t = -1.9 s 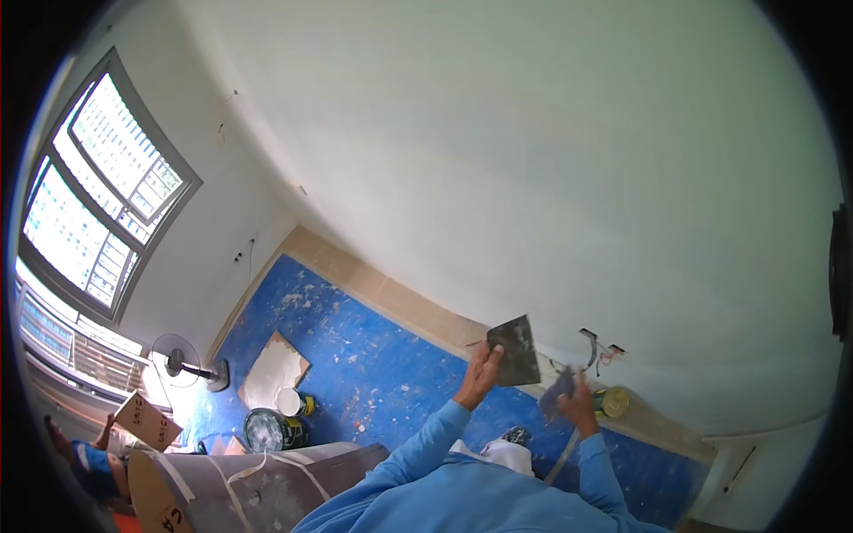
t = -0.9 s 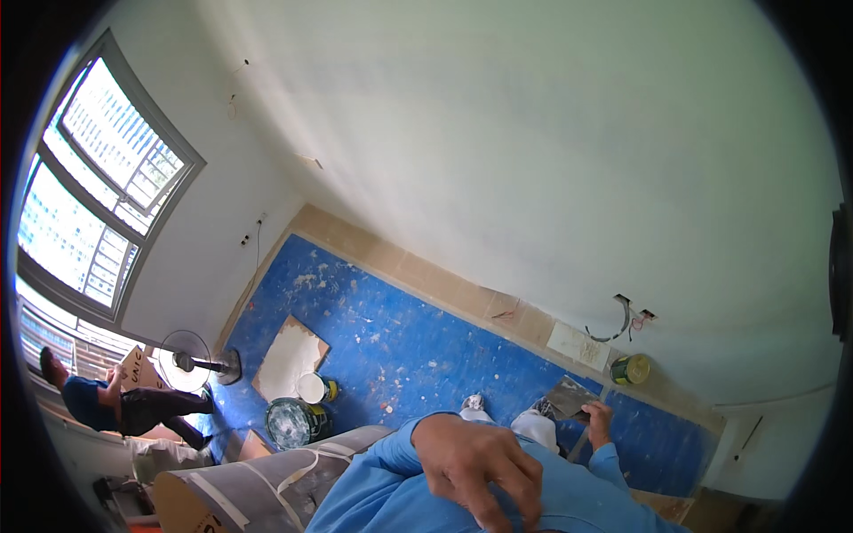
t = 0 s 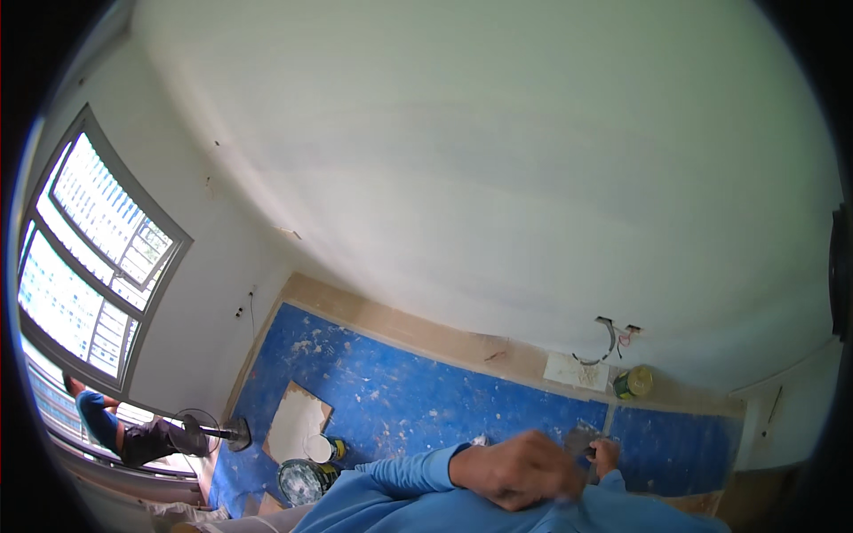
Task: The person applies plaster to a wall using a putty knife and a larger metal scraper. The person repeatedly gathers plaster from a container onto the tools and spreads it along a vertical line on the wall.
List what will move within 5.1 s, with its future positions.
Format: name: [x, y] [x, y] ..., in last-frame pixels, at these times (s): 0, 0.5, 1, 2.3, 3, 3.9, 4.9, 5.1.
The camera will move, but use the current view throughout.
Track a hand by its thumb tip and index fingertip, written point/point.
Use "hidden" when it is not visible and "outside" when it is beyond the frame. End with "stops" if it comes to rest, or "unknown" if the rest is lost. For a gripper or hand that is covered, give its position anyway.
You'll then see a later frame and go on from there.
dark rectangular metal scraper: [581, 441] [585, 427] [596, 444] [575, 420] [603, 429] [614, 450] [570, 394] [572, 398]
plaster-speckled metal scraper: [574, 459] [579, 443] [586, 454] [564, 437] [647, 473] [631, 467] [644, 436] [606, 456]
left hand: [548, 504]/[570, 494] [579, 449]/[613, 419] [644, 412]/[656, 411] [535, 349]/[536, 357] [584, 422]/[594, 422] [606, 437]/[615, 430] [557, 388]/[563, 383] [559, 390]/[563, 389]
right hand: [592, 444]/[592, 443] [596, 438]/[598, 446] [603, 455]/[603, 460] [576, 441]/[575, 442] [658, 492]/[662, 492] [619, 475]/[628, 456] [632, 464]/[631, 443] [607, 460]/[594, 453]

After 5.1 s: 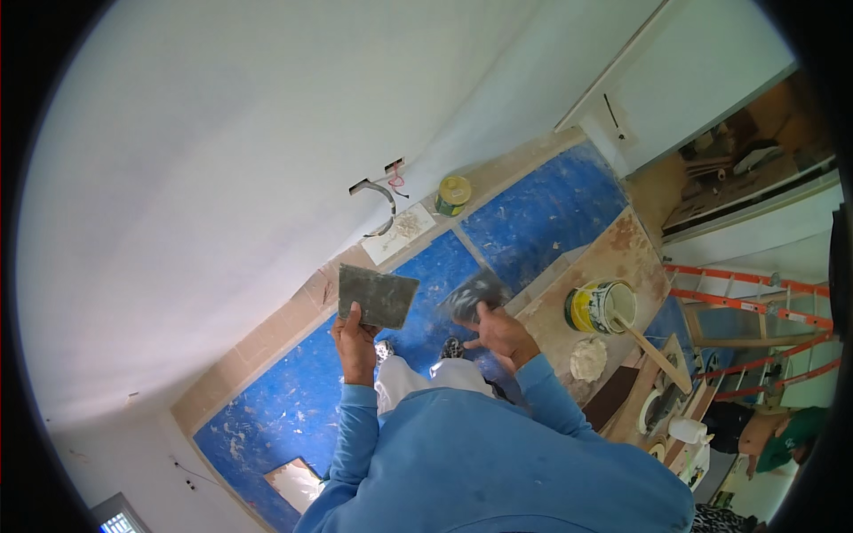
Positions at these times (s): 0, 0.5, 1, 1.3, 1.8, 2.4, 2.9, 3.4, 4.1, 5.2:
dark rectangular metal scraper: [376, 296] [419, 311] [401, 270] [424, 266] [426, 301] [452, 338] [484, 317] [483, 318] [504, 347] [501, 344]
plaster-speckled metal scraper: [473, 300] [460, 291] [409, 311] [411, 302] [487, 258] [606, 361] [657, 357] [611, 381] [539, 371] [516, 360]
long wooden stirring stick: [654, 353] [654, 353] [654, 353] [654, 353] [654, 353] [654, 353] [677, 329] [656, 352] stops
left hand: [355, 304]/[361, 296] [399, 313]/[409, 304] [396, 282]/[411, 284] [414, 300]/[427, 306] [423, 300]/[434, 310] [447, 325]/[447, 302] [467, 318]/[467, 307] [465, 318]/[467, 315] [507, 369]/[506, 374] [505, 373]/[501, 367]
right hand: [477, 304]/[461, 306] [460, 308]/[453, 277] [429, 323]/[417, 300] [441, 302]/[435, 277] [472, 278]/[471, 262] [623, 347]/[622, 347] [666, 314]/[660, 316] [618, 357]/[606, 363] [546, 368]/[541, 367] [522, 349]/[521, 347]

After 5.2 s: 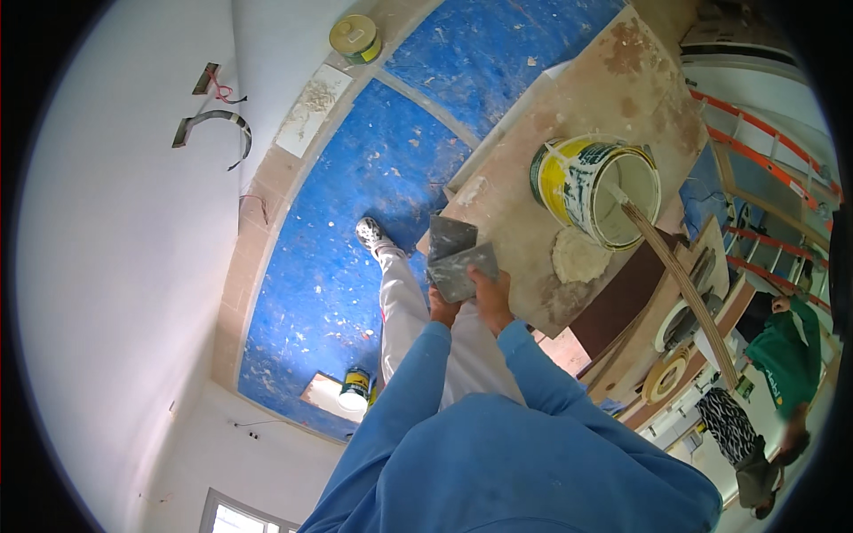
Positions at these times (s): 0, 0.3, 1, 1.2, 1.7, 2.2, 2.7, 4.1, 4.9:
dark rectangular metal scraper: [450, 236] [442, 249] [395, 251] [438, 249] [515, 249] [570, 233] [602, 227] [611, 230] [599, 235]
plaster-speckled metal scraper: [462, 273] [516, 279] [643, 292] [657, 310] [644, 272] [711, 333] [705, 417] [644, 478] [684, 413]
long wooden stirring stick: [682, 282] [682, 282] [693, 269] [706, 289] [696, 260] [728, 305] [740, 348] [653, 437] [696, 384]
left hand: [462, 278]/[457, 268] [446, 283]/[445, 287] [362, 250]/[376, 227] [407, 249]/[424, 229] [495, 257]/[495, 247] [545, 231]/[554, 209] [581, 217]/[585, 192] [587, 230]/[593, 206] [573, 215]/[583, 199]
right hand: [468, 257]/[470, 249] [521, 275]/[528, 259] [660, 234]/[660, 230] [673, 249]/[673, 245] [685, 223]/[673, 232] [738, 292]/[722, 300] [763, 365]/[749, 368] [645, 456]/[654, 452] [685, 373]/[688, 355]

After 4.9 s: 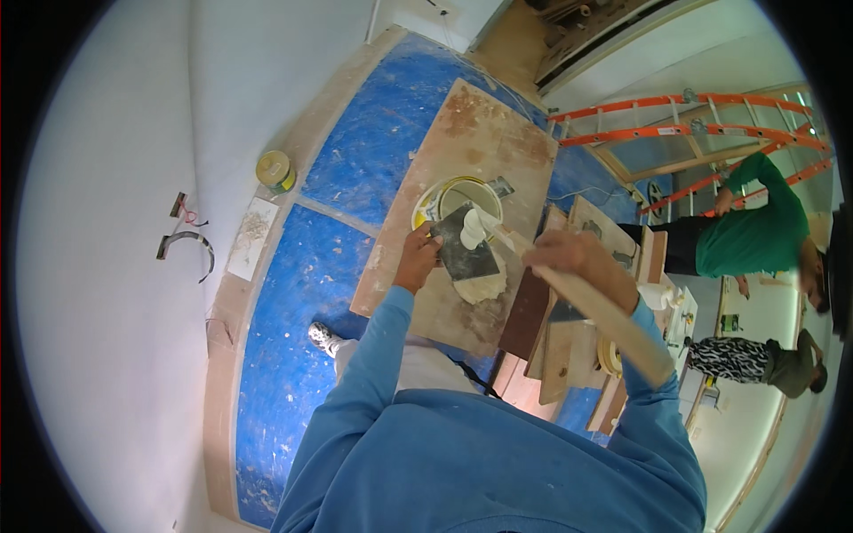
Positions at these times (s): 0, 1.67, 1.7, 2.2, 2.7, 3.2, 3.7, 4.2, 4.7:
dark rectangular metal scraper: [465, 244] [186, 279] [172, 289] [133, 396] [161, 372] [196, 359] [187, 349] [188, 346] [168, 345]
plaster-speckled metal scraper: [569, 305] [353, 235] [327, 237] [155, 348] [143, 260] [205, 154] [207, 149] [195, 118] [168, 47]
long wooden stirring stick: [573, 286] [553, 233] stops
left hand: [439, 238]/[444, 226] [181, 314]/[174, 289] [165, 328]/[159, 302] [142, 409]/[124, 388] [163, 388]/[154, 375] [180, 372]/[183, 368] [171, 362]/[177, 360] [173, 363]/[178, 358] [155, 364]/[162, 358]
right hand: [546, 278]/[530, 261] [374, 230]/[356, 215] [341, 232]/[323, 215] [158, 354]/[146, 328] [151, 265]/[144, 241] [210, 154]/[212, 148] [207, 153]/[209, 146] [192, 113]/[196, 105] [162, 38]/[170, 32]

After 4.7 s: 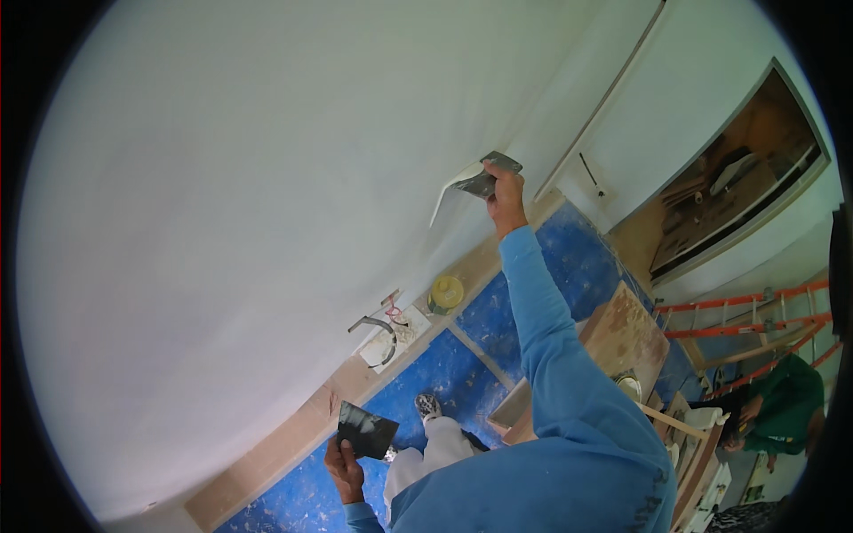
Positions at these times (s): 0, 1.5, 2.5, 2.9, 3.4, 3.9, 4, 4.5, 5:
dark rectangular metal scraper: [367, 430] [375, 409] [382, 359] [371, 359] [362, 411] [373, 439] [374, 439] [384, 424] [371, 415]
plaster-speckled metal scraper: [485, 175] [505, 12] [418, 334] [413, 332] [435, 306] [418, 289] [417, 289] [430, 257] [467, 178]
left hand: [344, 441]/[347, 436] [344, 410]/[349, 397] [342, 362]/[344, 345] [361, 368]/[362, 347] [339, 420]/[341, 413] [353, 446]/[354, 444] [353, 447]/[355, 444] [363, 433]/[363, 428] [347, 423]/[352, 417]
right hand: [486, 161]/[487, 158] [491, 22]/[492, 16] [441, 342]/[417, 322] [426, 330]/[416, 313] [442, 306]/[439, 299] [420, 288]/[419, 286] [418, 287]/[417, 285] [427, 256]/[432, 247] [466, 167]/[472, 164]

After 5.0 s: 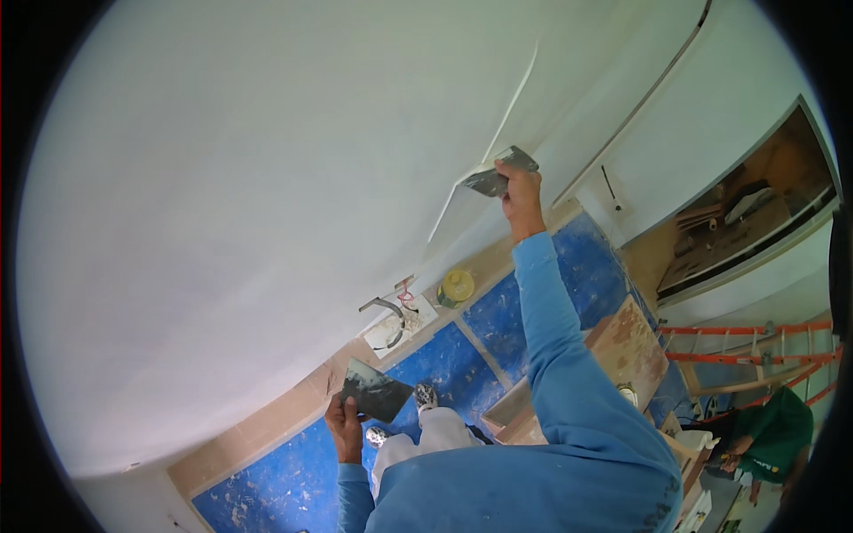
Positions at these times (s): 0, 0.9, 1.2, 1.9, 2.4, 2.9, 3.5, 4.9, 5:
dark rectangular metal scraper: [375, 392] [362, 390] [374, 371] [375, 323] [363, 343] [354, 410] [374, 425] [354, 410] [355, 410]
plaster-speckled metal scraper: [496, 172] [564, 25] [509, 68] [425, 314] [412, 326] [428, 292] [420, 284] [533, 71] [540, 51]
left hand: [350, 397]/[356, 392] [332, 395]/[341, 393] [342, 377]/[346, 368] [341, 331]/[346, 319] [366, 360]/[376, 338] [338, 416]/[336, 409] [359, 434]/[356, 428] [333, 412]/[337, 407] [330, 411]/[336, 407]
right hand: [497, 162]/[502, 159] [558, 1]/[560, 8] [499, 81]/[501, 80] [431, 324]/[409, 303] [421, 330]/[415, 307] [432, 293]/[431, 287] [419, 280]/[420, 273] [528, 47]/[531, 52] [531, 26]/[534, 31]

